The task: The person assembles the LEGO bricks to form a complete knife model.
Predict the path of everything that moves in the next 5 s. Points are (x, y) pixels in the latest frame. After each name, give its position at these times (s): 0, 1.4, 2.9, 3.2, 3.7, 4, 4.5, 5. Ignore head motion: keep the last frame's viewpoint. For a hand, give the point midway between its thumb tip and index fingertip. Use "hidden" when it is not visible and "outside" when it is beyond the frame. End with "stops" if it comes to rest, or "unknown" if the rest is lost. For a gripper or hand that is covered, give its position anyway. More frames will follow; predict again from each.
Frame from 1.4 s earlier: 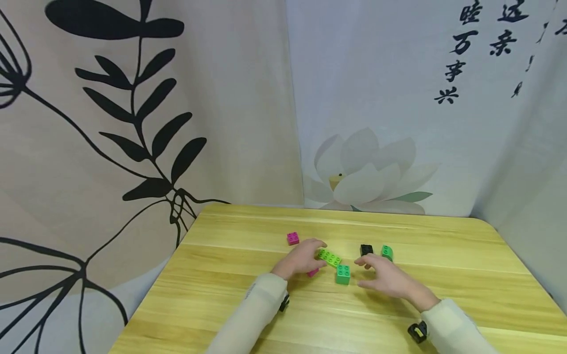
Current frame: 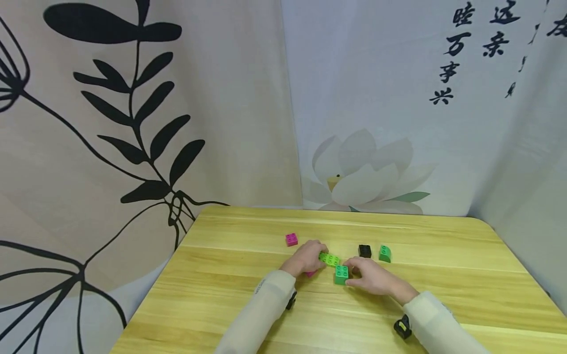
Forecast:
lime green 2x4 LEGO plate: (329, 260) (332, 262) (343, 268) stops
left hand: (322, 260) (327, 263) (339, 271) (339, 270) (339, 270) (339, 270) (338, 272) (319, 264)

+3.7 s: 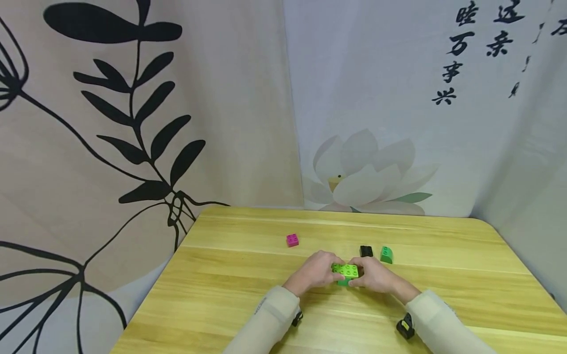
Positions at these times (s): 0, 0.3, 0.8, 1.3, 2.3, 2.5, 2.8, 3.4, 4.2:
magenta square LEGO brick: (312, 270) (312, 270) (312, 270) (312, 270) (310, 269) (310, 269) (311, 273) (323, 260) (342, 266)
left hand: (340, 271) (340, 271) (340, 273) (320, 265) (307, 272) (307, 272) (309, 276) (321, 262) (340, 267)

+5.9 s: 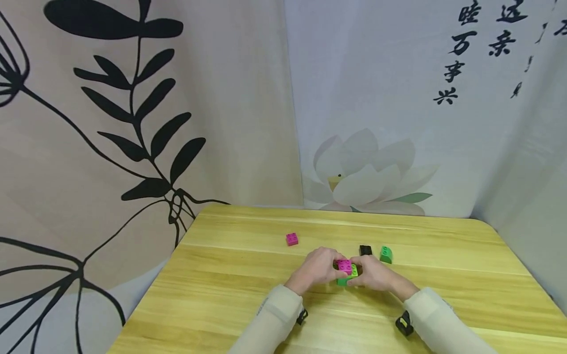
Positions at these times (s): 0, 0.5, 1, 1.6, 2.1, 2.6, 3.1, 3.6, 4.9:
magenta square LEGO brick: (291, 239) (291, 239) (291, 239) (291, 239) (292, 239) (293, 240) (296, 245) (307, 249) (340, 259)
left hand: (342, 269) (340, 268) (317, 258) (292, 240) (290, 238) (291, 240) (294, 247) (306, 251) (338, 262)

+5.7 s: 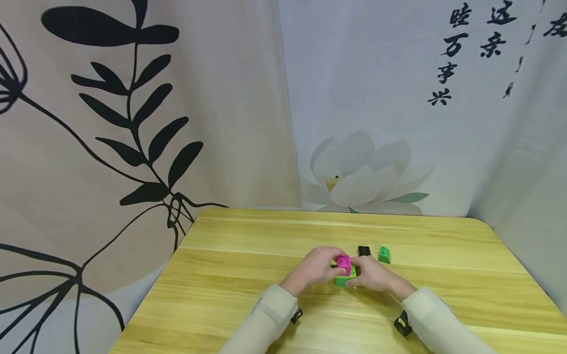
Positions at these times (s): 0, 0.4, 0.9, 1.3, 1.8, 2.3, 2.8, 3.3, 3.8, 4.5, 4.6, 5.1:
right hand: (338, 277) (338, 277) (338, 277) (337, 277) (350, 273) (361, 259) (361, 250) (359, 248) (359, 250) (359, 255) stops

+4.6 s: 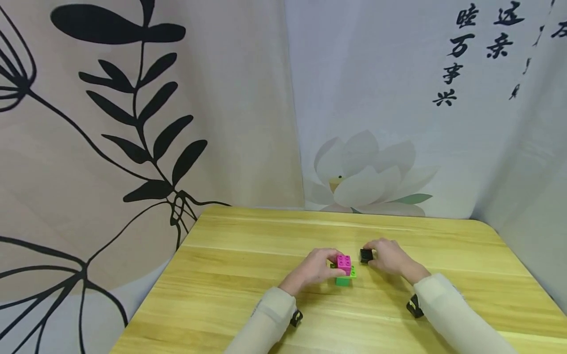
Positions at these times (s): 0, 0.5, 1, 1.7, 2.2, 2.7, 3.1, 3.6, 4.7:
black square LEGO brick: (366, 255) (366, 255) (358, 258) (353, 255) (346, 257) stops
right hand: (361, 255) (359, 256) (351, 260) (346, 255) (339, 258) stops

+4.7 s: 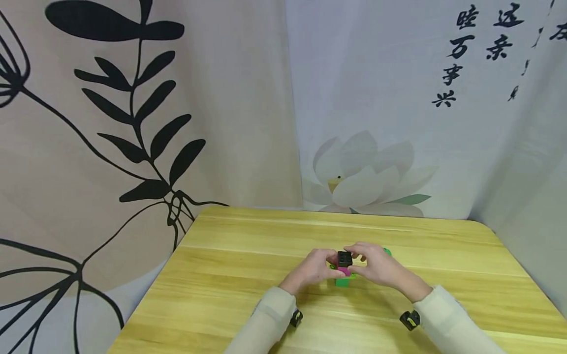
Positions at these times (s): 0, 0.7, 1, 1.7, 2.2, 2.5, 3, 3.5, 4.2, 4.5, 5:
green curved LEGO brick: (387, 253) (387, 253) (387, 253) (387, 253) (387, 256) (387, 255) (382, 257) (375, 252) (362, 245) (355, 248) (349, 251)
right hand: (340, 260) (363, 256) (371, 254) (378, 251) (376, 254) (376, 255) (372, 255) (365, 250) (352, 242) (345, 245) (338, 249)

